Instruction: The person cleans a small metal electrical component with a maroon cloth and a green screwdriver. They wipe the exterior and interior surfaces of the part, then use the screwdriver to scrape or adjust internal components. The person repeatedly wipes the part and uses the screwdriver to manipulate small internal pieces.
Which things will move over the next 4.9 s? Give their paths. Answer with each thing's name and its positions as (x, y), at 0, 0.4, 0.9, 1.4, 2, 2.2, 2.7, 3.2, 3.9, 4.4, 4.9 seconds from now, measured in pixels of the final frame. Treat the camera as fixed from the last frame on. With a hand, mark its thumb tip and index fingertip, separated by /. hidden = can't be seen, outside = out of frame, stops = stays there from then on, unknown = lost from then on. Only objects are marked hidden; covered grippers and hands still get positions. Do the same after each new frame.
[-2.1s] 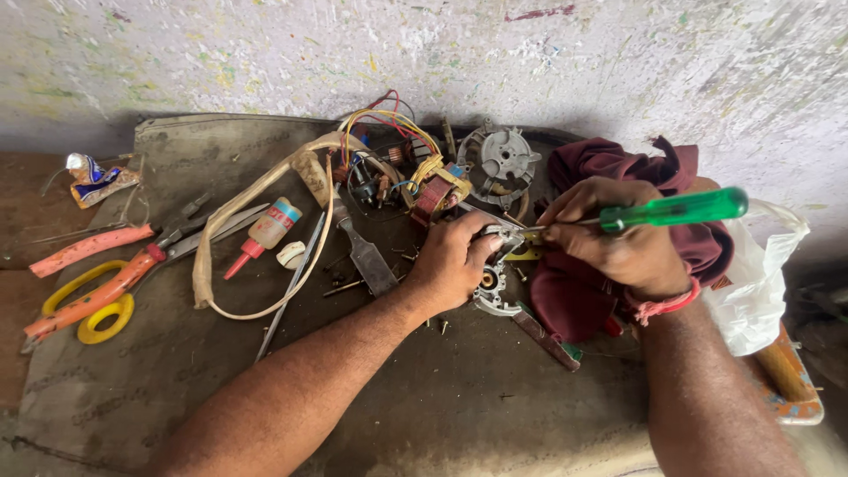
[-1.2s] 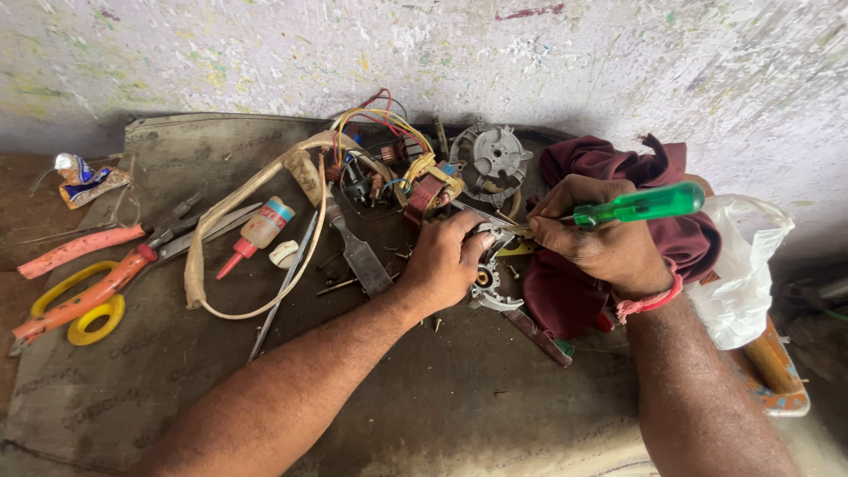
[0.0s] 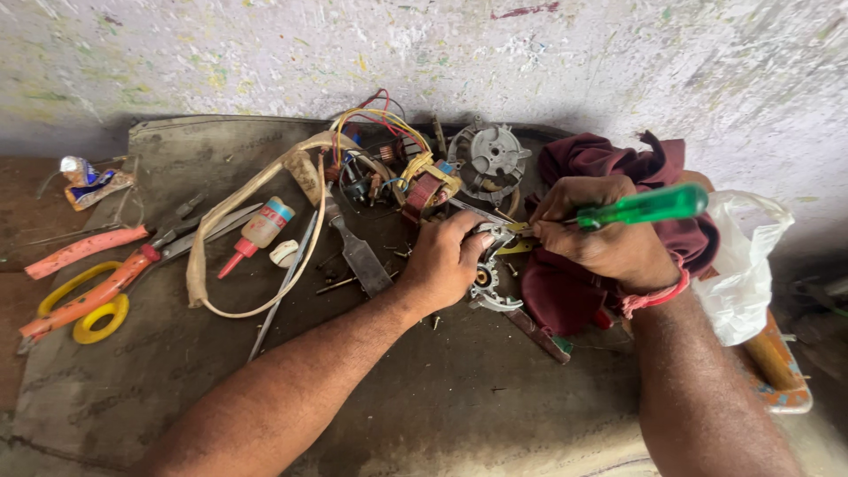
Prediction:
green-handled screwdriver: (603, 215) (626, 198) (566, 190) (544, 192) (544, 192) hidden hidden hidden hidden hidden hidden
maroon cloth: (610, 240) (610, 240) (610, 240) (610, 240) (616, 205) (626, 219) (625, 224) (631, 221) stops
left hand: (489, 235)/(489, 225) (490, 232)/(494, 224) (484, 223)/(497, 202) (487, 232)/(499, 225) (502, 241)/(505, 223) (502, 242)/(502, 220) (499, 250)/(502, 229) (491, 230)/(491, 218) (491, 238)/(491, 221) (489, 234)/(488, 217) (494, 240)/(489, 223)
right hand: (535, 231)/(546, 227) (564, 217)/(572, 208) (558, 210)/(569, 154) (611, 157)/(636, 139) (660, 158)/(672, 166) (527, 238)/(549, 236) (500, 242)/(507, 239) (546, 238)/(547, 234) (521, 228)/(517, 229) (521, 231)/(515, 223) (514, 229)/(512, 225)

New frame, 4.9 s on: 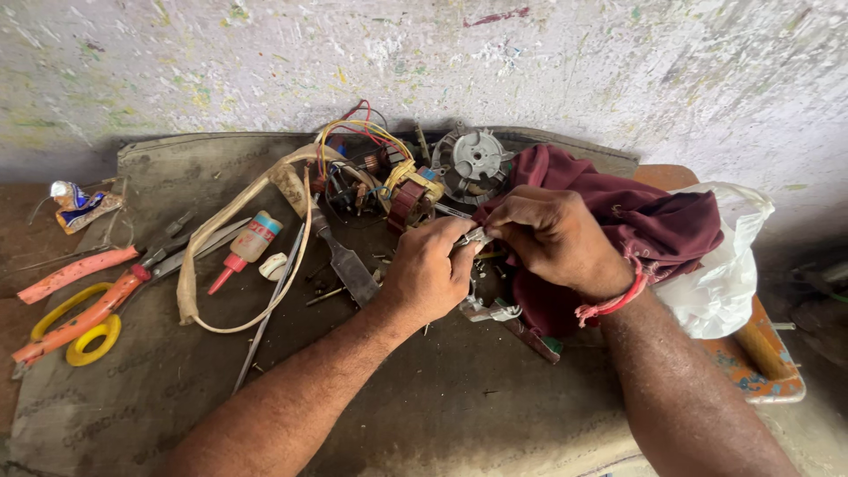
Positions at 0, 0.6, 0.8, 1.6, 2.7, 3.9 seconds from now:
silver metal motor bracket with brass bushing: (478, 277) (474, 273) (473, 269) (473, 267) (441, 234) (466, 240)
left hand: (477, 244)/(471, 227) (473, 238)/(470, 220) (464, 231)/(466, 215) (465, 234)/(464, 213) (429, 200)/(418, 176) (462, 239)/(453, 203)
right hand: (495, 232)/(493, 229) (496, 231)/(493, 229) (497, 225)/(493, 222) (493, 234)/(488, 229) (501, 262)/(500, 255) (506, 190)/(512, 196)

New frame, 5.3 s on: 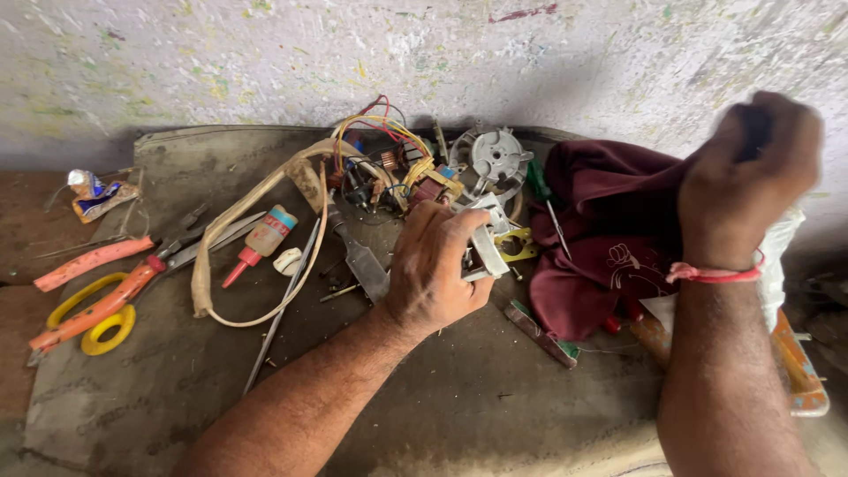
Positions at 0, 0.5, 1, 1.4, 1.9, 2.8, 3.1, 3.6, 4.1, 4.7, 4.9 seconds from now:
silver metal motor bracket with brass bushing: (486, 238) (438, 219) (554, 154) (547, 171) (548, 171) (550, 176) (555, 175) (553, 173) (551, 173) (546, 160) (543, 162)
maroon cloth: (620, 225) (659, 229) stops
motor stator with coloured wires: (431, 187) (431, 187) (431, 187) (431, 187) (451, 205) (454, 216) hidden hidden hidden (421, 196) (424, 201)
left hand: (486, 251)/(481, 214) (473, 217)/(441, 194) (398, 162)/(384, 129) (421, 222)/(436, 150) (412, 253)/(476, 167) (403, 246)/(457, 189) (433, 294)/(469, 230) (451, 288)/(461, 245) (462, 301)/(489, 254) (408, 244)/(438, 160) (404, 243)/(444, 166)
right hand: (726, 121)/(733, 98) (470, 284)/(474, 196) (539, 200)/(551, 165) (553, 193)/(562, 175) (552, 206)/(562, 181) (549, 215)/(559, 185) (550, 214)/(562, 182) (550, 215)/(562, 182) (550, 214)/(562, 181) (555, 190)/(566, 167) (554, 192)/(565, 167)

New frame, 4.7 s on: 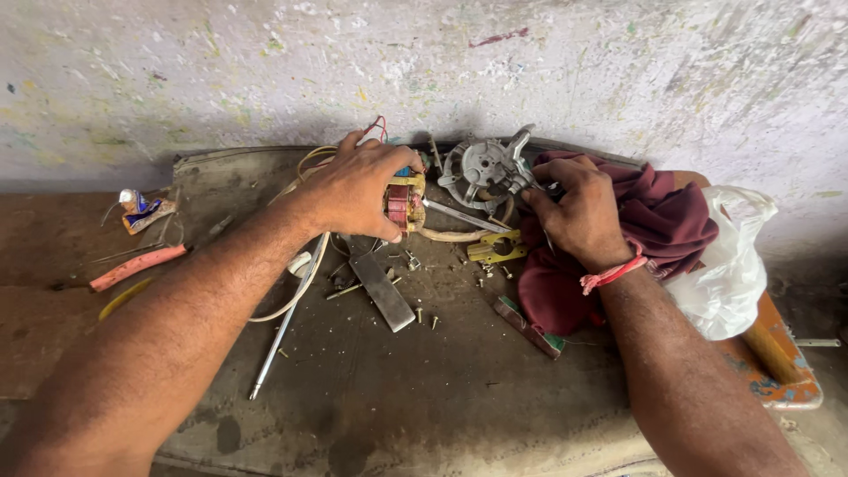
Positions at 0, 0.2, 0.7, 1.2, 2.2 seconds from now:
silver metal motor bracket with brass bushing: (518, 167) (516, 169) (508, 170) (460, 207) (421, 191)
motor stator with coloured wires: (405, 200) (411, 206) (419, 200) (404, 176) (404, 176)
left hand: (395, 243)/(419, 169) (395, 244)/(428, 175) (405, 245)/(434, 167) (462, 221)/(453, 188) (422, 217)/(398, 178)
right hand: (527, 193)/(536, 173) (527, 195)/(536, 172) (521, 201)/(527, 176) (479, 238)/(485, 206) (507, 260)/(495, 238)

